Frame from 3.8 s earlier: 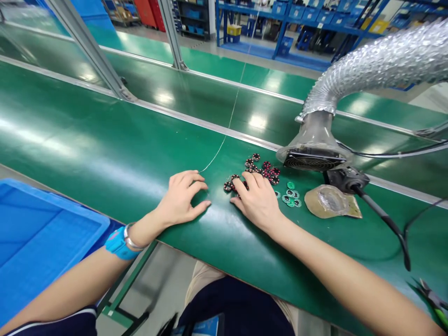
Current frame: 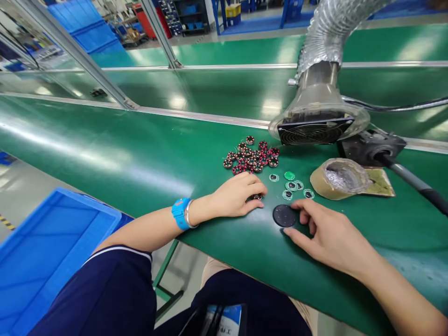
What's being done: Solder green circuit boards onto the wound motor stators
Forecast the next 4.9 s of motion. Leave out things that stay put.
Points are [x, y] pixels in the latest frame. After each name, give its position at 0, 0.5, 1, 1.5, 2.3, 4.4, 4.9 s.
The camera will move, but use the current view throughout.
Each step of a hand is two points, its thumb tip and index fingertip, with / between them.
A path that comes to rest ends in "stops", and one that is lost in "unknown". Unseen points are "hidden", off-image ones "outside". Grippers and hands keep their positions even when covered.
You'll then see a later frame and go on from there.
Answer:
copper-wound stator: [257, 197] [290, 216] [290, 213] [289, 212] [288, 213] [287, 217] [287, 217]
round green circuit board: [287, 195] [287, 195] [287, 195] [287, 195] [287, 195] [292, 184] [293, 203]
soldering iron: [414, 182] [414, 182] [414, 182] [414, 182] [414, 182] hidden [335, 219]
brown tape roll holding solder scraps: [339, 178] [339, 178] [339, 178] [339, 178] [339, 178] hidden [337, 168]
left hand: [264, 205]/[263, 198] [285, 218]/[310, 216] [283, 215]/[284, 220] [276, 212]/[292, 207] [277, 199]/[282, 211] [286, 189]/[288, 183] [287, 205]/[292, 190]
right hand: [289, 227]/[292, 210] [288, 226]/[296, 217] [303, 235]/[295, 235] [290, 230]/[286, 232] [286, 219]/[286, 210] unknown

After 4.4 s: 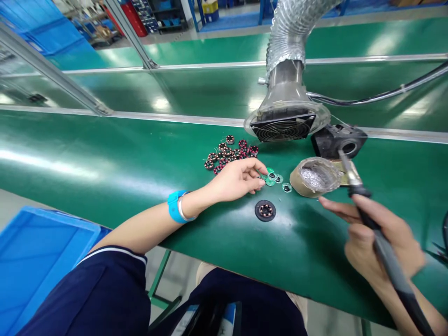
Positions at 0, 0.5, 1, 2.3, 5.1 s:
round green circuit board: [270, 180] [269, 199] hidden [265, 207] [267, 210]
soldering iron: hidden [305, 210] [291, 212] [287, 211] [312, 227]
left hand: [264, 185]/[265, 180] [263, 202]/[268, 186] [270, 204]/[270, 181] [259, 210]/[261, 211] [256, 208]/[258, 208]

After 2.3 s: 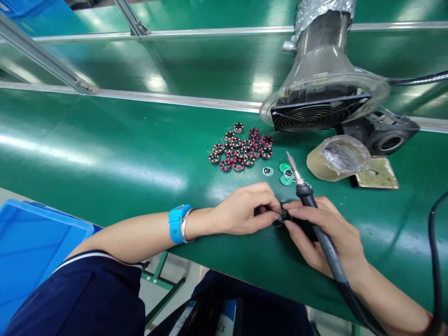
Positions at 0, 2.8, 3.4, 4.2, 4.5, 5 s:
soldering iron: [316, 224] [367, 258] [315, 225] [359, 246] [360, 261] [352, 257]
right hand: [290, 223]/[288, 214] [347, 265]/[353, 233] [292, 218]/[288, 212] [333, 234]/[341, 210] [352, 254]/[342, 244] [338, 247]/[329, 244]

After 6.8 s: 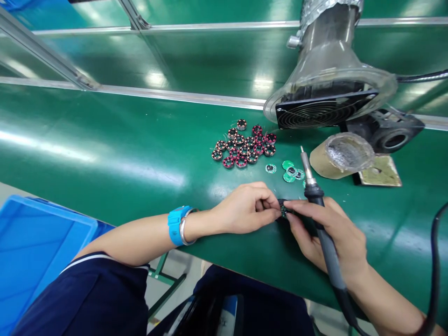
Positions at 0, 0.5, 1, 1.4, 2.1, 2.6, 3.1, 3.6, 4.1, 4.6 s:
copper-wound stator: [283, 213] [285, 213] [286, 214] [286, 214] [286, 214] [286, 214] [295, 213] [290, 214] [298, 213] [287, 213]
round green circuit board: [284, 212] [286, 212] [287, 212] [287, 212] [287, 212] [287, 212] [295, 212] [290, 213] [298, 213] [288, 213]
soldering iron: [323, 228] [315, 233] [361, 236] [355, 251] [357, 253] [350, 234] [332, 233] [329, 230] [342, 225] [323, 226]
left hand: [279, 214]/[277, 214] [276, 214]/[276, 215] [273, 213]/[274, 215] [272, 213]/[274, 215] [273, 212]/[274, 215] [272, 212]/[273, 215] [278, 216]/[284, 207] [278, 214]/[284, 209] [280, 215]/[286, 215] [279, 215]/[283, 215]
right hand: [292, 216]/[291, 206] [295, 218]/[286, 210] [338, 233]/[344, 204] [340, 243]/[331, 237] [344, 248]/[338, 236] [320, 224]/[319, 207] [296, 220]/[302, 205] [292, 219]/[301, 207] [301, 226]/[315, 213] [289, 221]/[294, 207]

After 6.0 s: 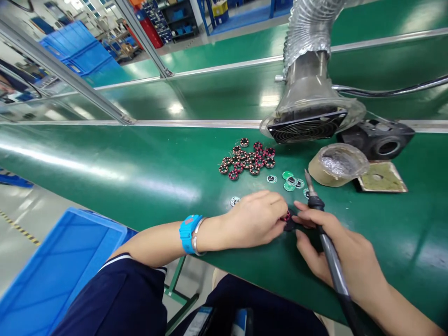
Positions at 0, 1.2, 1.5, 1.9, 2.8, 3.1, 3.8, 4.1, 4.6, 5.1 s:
black round fixture disc: [290, 223] [286, 215] [286, 217] [284, 215] [285, 218] [282, 219] [283, 218] [282, 218] [276, 216] [279, 215]
soldering iron: [326, 240] [321, 233] [334, 215] [333, 214] [329, 217] [334, 221] [344, 237] [335, 237] [308, 230] [307, 234]
round green circuit board: [307, 193] [308, 193] [308, 192] [309, 198] [306, 206] [304, 209] [309, 221] [307, 217] [280, 218] [282, 218]
left hand: [284, 219]/[280, 216] [270, 207]/[278, 213] [272, 213]/[282, 214] [276, 227]/[279, 219] [280, 223]/[285, 210] [278, 224]/[282, 209] [281, 223]/[285, 209] [280, 224]/[281, 210] [270, 215]/[275, 212] [274, 216]/[278, 219]
right hand: [304, 230]/[300, 215] [296, 224]/[299, 212] [316, 205]/[315, 198] [306, 207]/[314, 196] [307, 210]/[308, 201] [310, 217]/[308, 204] [321, 229]/[309, 217] [316, 227]/[307, 222] [291, 225]/[279, 218] [292, 227]/[277, 216]

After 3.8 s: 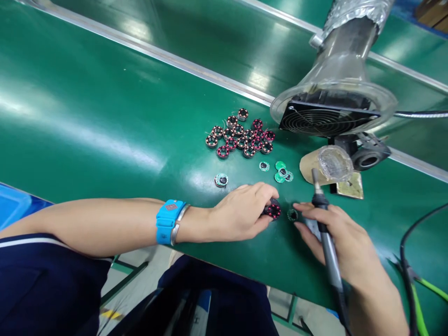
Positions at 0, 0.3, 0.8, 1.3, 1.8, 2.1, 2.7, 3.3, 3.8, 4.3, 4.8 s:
soldering iron: [326, 235] [318, 234] [301, 227] [300, 232] [304, 229] [305, 234] [312, 251] [321, 270] [321, 267] [332, 259] [344, 250]
round green circuit board: [293, 215] [292, 211] [269, 210] [272, 210] [274, 211] [273, 213] [275, 209] stops
left hand: [267, 215]/[275, 201] [266, 215]/[272, 202] [259, 206]/[266, 204] [265, 207]/[268, 212] [265, 212]/[267, 211] [265, 208]/[268, 208] [261, 206]/[263, 209] stops
right hand: [301, 224]/[299, 213] [298, 221]/[296, 217] [279, 219]/[274, 212] [281, 221]/[273, 211] [282, 222]/[281, 207] [283, 222]/[277, 216] unknown

